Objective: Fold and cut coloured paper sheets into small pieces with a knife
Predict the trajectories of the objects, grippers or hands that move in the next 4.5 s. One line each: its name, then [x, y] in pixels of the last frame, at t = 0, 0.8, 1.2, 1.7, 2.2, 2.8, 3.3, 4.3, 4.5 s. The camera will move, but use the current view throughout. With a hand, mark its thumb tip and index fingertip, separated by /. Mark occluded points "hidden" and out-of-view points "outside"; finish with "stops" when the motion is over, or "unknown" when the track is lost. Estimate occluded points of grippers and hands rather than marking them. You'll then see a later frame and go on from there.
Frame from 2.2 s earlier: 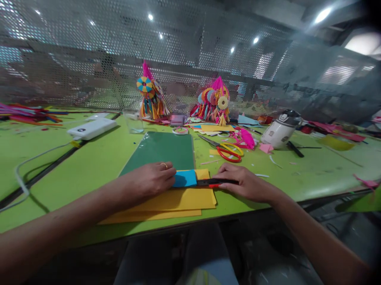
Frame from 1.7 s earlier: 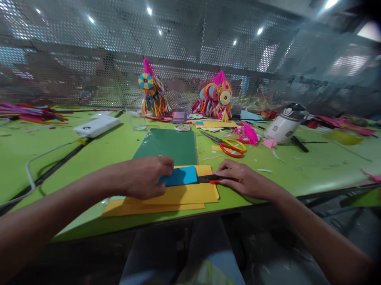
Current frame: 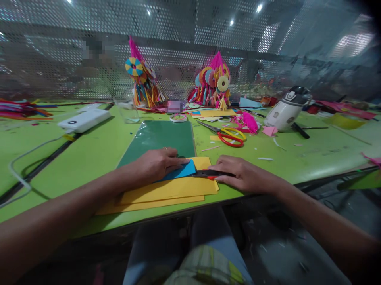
red and black utility knife: [208, 174] [207, 178] [205, 176] [202, 177] [201, 178] [196, 181] [194, 179] [196, 184] [215, 146]
left hand: [181, 165]/[188, 163] [182, 165]/[188, 162] [180, 166]/[189, 163] [175, 165]/[189, 164] [174, 166]/[188, 164] [175, 166]/[188, 164] [171, 164]/[187, 160] [166, 166]/[174, 166] [171, 170]/[174, 169]
right hand: [217, 179]/[207, 173] [216, 183]/[207, 175] [212, 182]/[204, 174] [211, 182]/[203, 176] [209, 183]/[202, 178] [205, 185]/[195, 179] [200, 184]/[192, 179] [211, 189]/[199, 179] [220, 151]/[214, 145]

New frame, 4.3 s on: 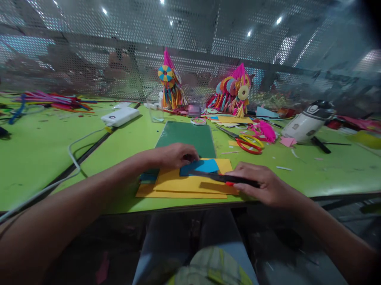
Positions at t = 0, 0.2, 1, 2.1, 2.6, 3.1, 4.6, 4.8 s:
folded blue paper: [200, 167] [201, 168] [202, 167] [223, 119] [216, 130] hidden [212, 134] [212, 134]
red and black utility knife: [225, 179] [239, 148] [237, 154] stops
yellow paper sheet: [194, 181] [194, 181] [194, 181] [194, 181] [194, 181] [194, 181] [184, 174] [180, 170]
left hand: [190, 162]/[198, 163] [196, 166]/[197, 166] [196, 174]/[193, 167] [200, 137]/[202, 139] [216, 150]/[212, 148] [215, 149]/[211, 148] [191, 147]/[193, 147] [192, 145]/[193, 146]
right hand: [237, 186]/[224, 176] [242, 154]/[236, 148] [211, 174]/[215, 180] [224, 121]/[223, 122] [215, 128]/[217, 128] unknown

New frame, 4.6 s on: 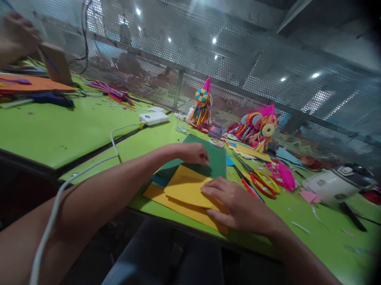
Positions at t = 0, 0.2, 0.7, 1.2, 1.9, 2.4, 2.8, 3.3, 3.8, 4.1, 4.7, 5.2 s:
yellow paper sheet: [193, 189] [190, 183] [231, 141] [207, 148] [208, 148] [204, 146] [206, 144] [203, 145] [200, 147] [199, 149] stops
left hand: [206, 164]/[207, 166] [207, 163]/[208, 164] [222, 134]/[220, 139] [206, 134]/[208, 135] [207, 136]/[207, 134] [201, 135]/[200, 133] [203, 133]/[202, 132] [198, 128]/[200, 130] [196, 119]/[197, 110] [198, 122]/[197, 112] [199, 122]/[196, 107] [198, 122]/[197, 112]
right hand: [211, 209]/[201, 197] [217, 202]/[203, 194] [239, 158]/[231, 150] [234, 150]/[232, 140] [212, 161]/[211, 164] [207, 164]/[209, 167] [210, 163]/[211, 167] [210, 161]/[209, 169] [208, 164]/[206, 172] [206, 166]/[206, 174] [204, 169]/[204, 176] [206, 166]/[205, 174]

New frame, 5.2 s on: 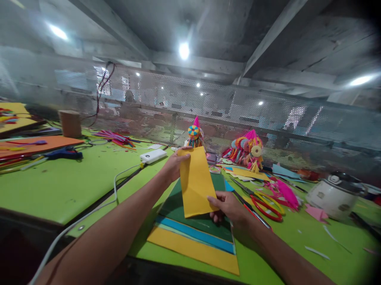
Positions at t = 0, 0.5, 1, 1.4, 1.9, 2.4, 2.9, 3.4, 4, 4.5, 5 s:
yellow paper sheet: [197, 182] [207, 203] [211, 210] [212, 209] [210, 207] [208, 213] [202, 223] [202, 223] [203, 222] [204, 214] [204, 216]
left hand: [193, 156]/[192, 148] [212, 169]/[212, 162] [217, 173]/[218, 166] [221, 175]/[219, 175] [217, 174]/[212, 176] [219, 183]/[214, 183] [220, 191]/[216, 194] [220, 191]/[215, 192] [221, 191]/[215, 193] [222, 195]/[216, 195] [220, 196]/[216, 197]
right hand: [207, 197]/[207, 204] [226, 175]/[223, 184] [229, 173]/[231, 184] [231, 173]/[233, 184] [230, 174]/[232, 185] [232, 173]/[230, 178] [224, 185]/[224, 192] [224, 185]/[222, 189] [224, 184]/[221, 189] stops

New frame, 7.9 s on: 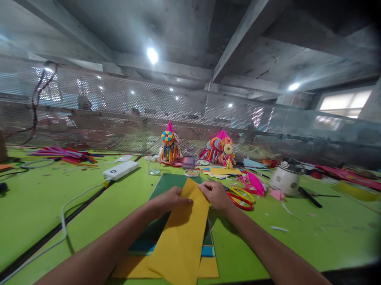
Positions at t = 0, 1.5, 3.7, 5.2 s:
yellow paper sheet: [182, 229] [176, 228] [184, 184] [196, 191]
left hand: [196, 204]/[193, 206] [194, 205]/[191, 205] [184, 187]/[187, 180] [191, 199]/[198, 188]
right hand: [199, 186]/[198, 194] [200, 188]/[204, 198] [192, 197]/[188, 202] [205, 179]/[203, 178]

